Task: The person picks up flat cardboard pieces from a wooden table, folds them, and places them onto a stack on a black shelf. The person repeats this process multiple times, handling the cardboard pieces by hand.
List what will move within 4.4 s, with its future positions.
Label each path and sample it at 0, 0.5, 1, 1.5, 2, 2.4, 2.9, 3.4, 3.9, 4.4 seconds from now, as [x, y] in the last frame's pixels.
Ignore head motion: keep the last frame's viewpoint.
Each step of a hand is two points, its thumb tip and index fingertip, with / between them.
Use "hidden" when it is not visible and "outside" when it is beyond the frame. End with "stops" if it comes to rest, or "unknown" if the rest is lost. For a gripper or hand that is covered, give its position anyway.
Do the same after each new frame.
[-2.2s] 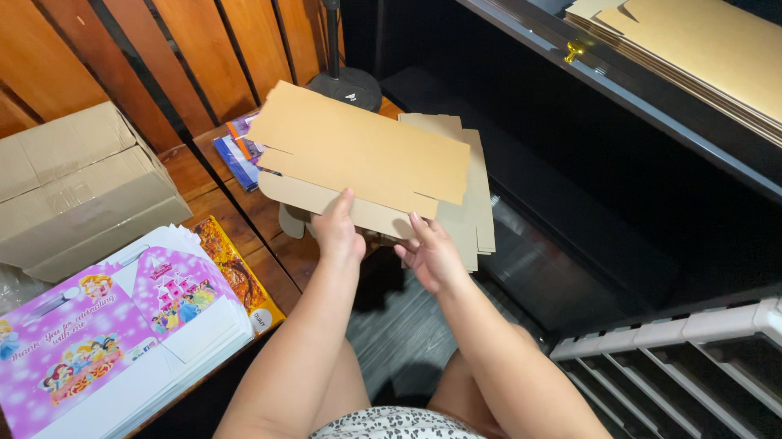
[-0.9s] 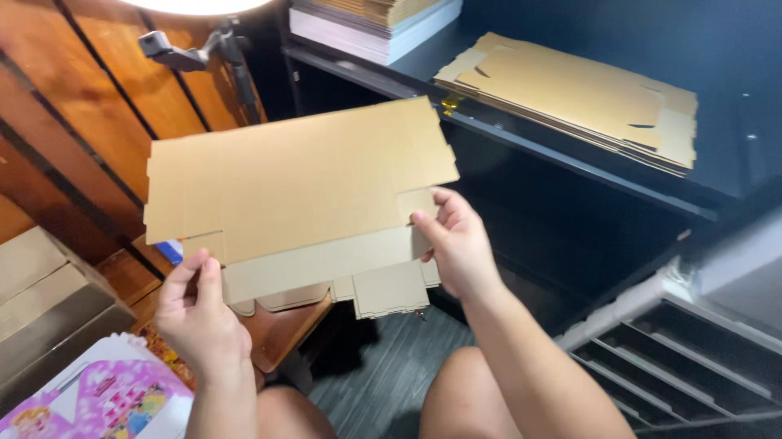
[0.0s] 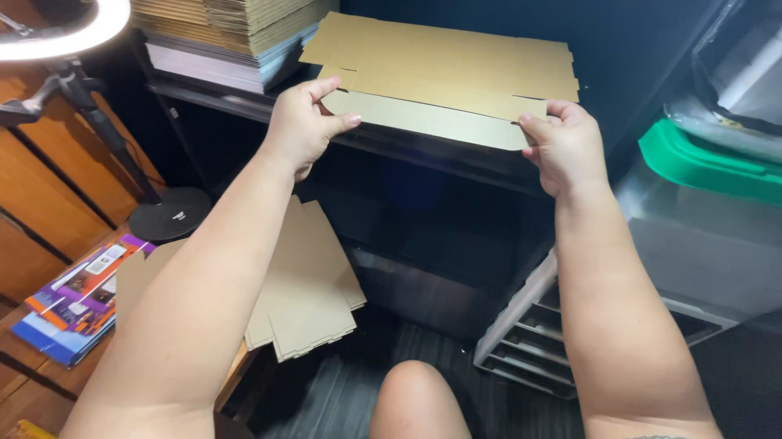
brown die-cut cardboard sheet: [437, 79] [445, 85] [437, 92] [437, 94] [437, 95] [439, 96] [482, 148] stops
left hand: [360, 122]/[338, 76] [365, 103]/[344, 73] [362, 107]/[349, 90] [363, 111]/[363, 106] [361, 113]/[363, 114] [360, 112]/[362, 111] [312, 190]/[304, 171] [229, 336]/[226, 329] [224, 344]/[221, 338] [232, 349]/[217, 331]
right hand: [523, 115]/[541, 103] [511, 105]/[530, 98] [506, 119]/[514, 119] [500, 132]/[509, 134] [480, 148]/[503, 144] [480, 147]/[496, 146] [469, 135]/[475, 133] [312, 278]/[313, 275] [252, 337]/[253, 308] [247, 342]/[252, 310]

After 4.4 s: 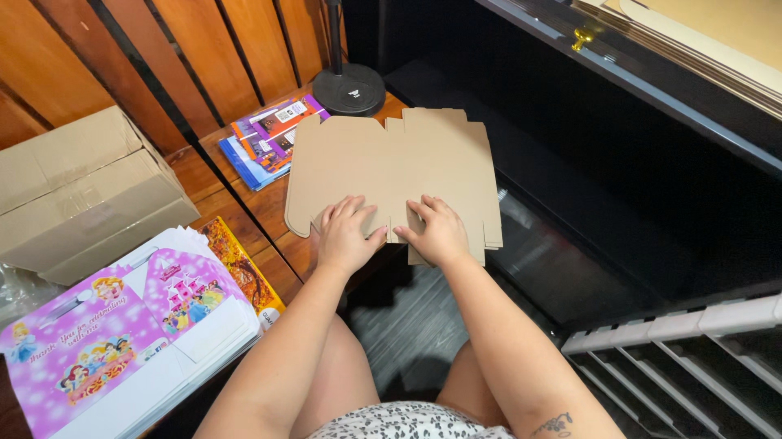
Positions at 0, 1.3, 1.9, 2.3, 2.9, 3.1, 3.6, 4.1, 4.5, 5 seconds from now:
brown die-cut cardboard sheet: [391, 178] [391, 178] [389, 178] [388, 177] [391, 178] [398, 176] [404, 179] [359, 177] [357, 178] [362, 162]
left hand: [384, 230]/[374, 209] [385, 232]/[376, 210] [384, 232]/[376, 210] [383, 233]/[375, 210] [384, 233]/[375, 210] [385, 232]/[376, 209] [369, 212]/[352, 192] [293, 211]/[286, 194] [332, 208]/[331, 204] [333, 209]/[332, 206]
right hand: [398, 230]/[408, 203] [496, 248]/[504, 232] [497, 239]/[503, 225] [497, 239]/[502, 226] [495, 221]/[502, 219] [494, 210]/[498, 203] [441, 176]/[438, 157] [402, 179]/[408, 173] [400, 185]/[412, 188] [408, 191]/[410, 176]

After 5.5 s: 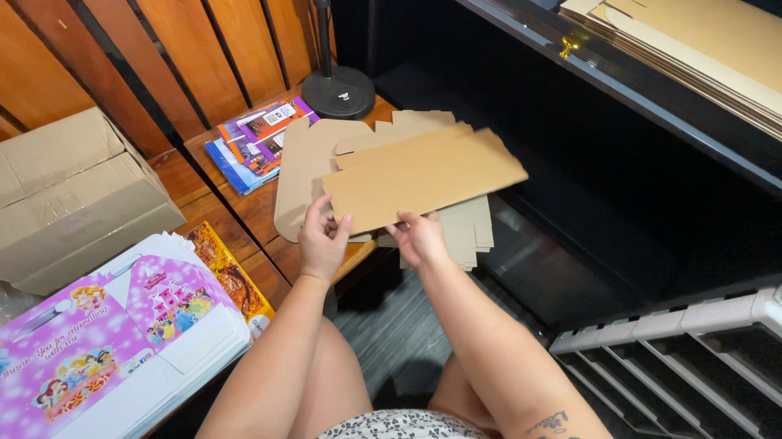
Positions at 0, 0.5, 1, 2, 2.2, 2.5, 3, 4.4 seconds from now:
brown die-cut cardboard sheet: [418, 173] [407, 183] [405, 182] [494, 111] [615, 61] [768, 15] outside [733, 50]
left hand: [347, 216]/[329, 194] [342, 218]/[338, 205] [336, 216]/[323, 198] [374, 198]/[325, 156] [456, 142]/[417, 77] [591, 54]/outside outside [616, 18]/[614, 19]
right hand: [398, 211]/[416, 200] [421, 207]/[435, 209] [467, 204]/[481, 207] [641, 189]/[644, 180] outside outside outside outside

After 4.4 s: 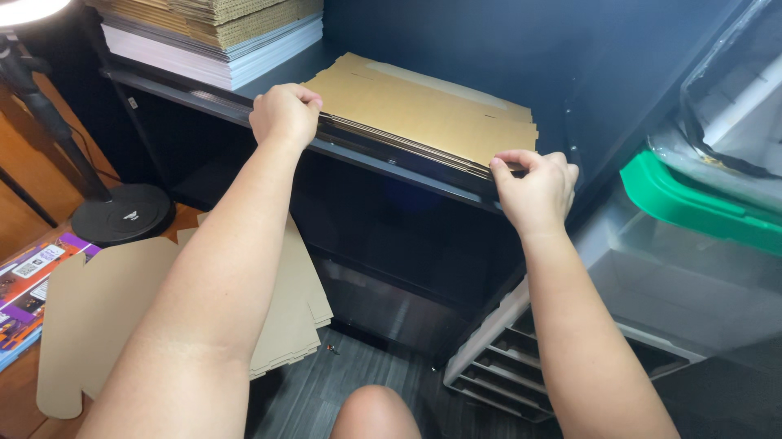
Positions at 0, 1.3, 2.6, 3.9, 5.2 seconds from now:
brown die-cut cardboard sheet: [266, 305] [266, 305] [266, 305] [154, 314] [173, 295]
left hand: [314, 105]/[315, 105] [178, 325]/[176, 319] [189, 351]/[184, 337] [80, 391]/[44, 383] [79, 256]/[120, 252]
right hand: [498, 164]/[501, 159] [356, 242]/[357, 236] [208, 345]/[216, 316] [208, 347]/[215, 316] [305, 277]/[317, 274]

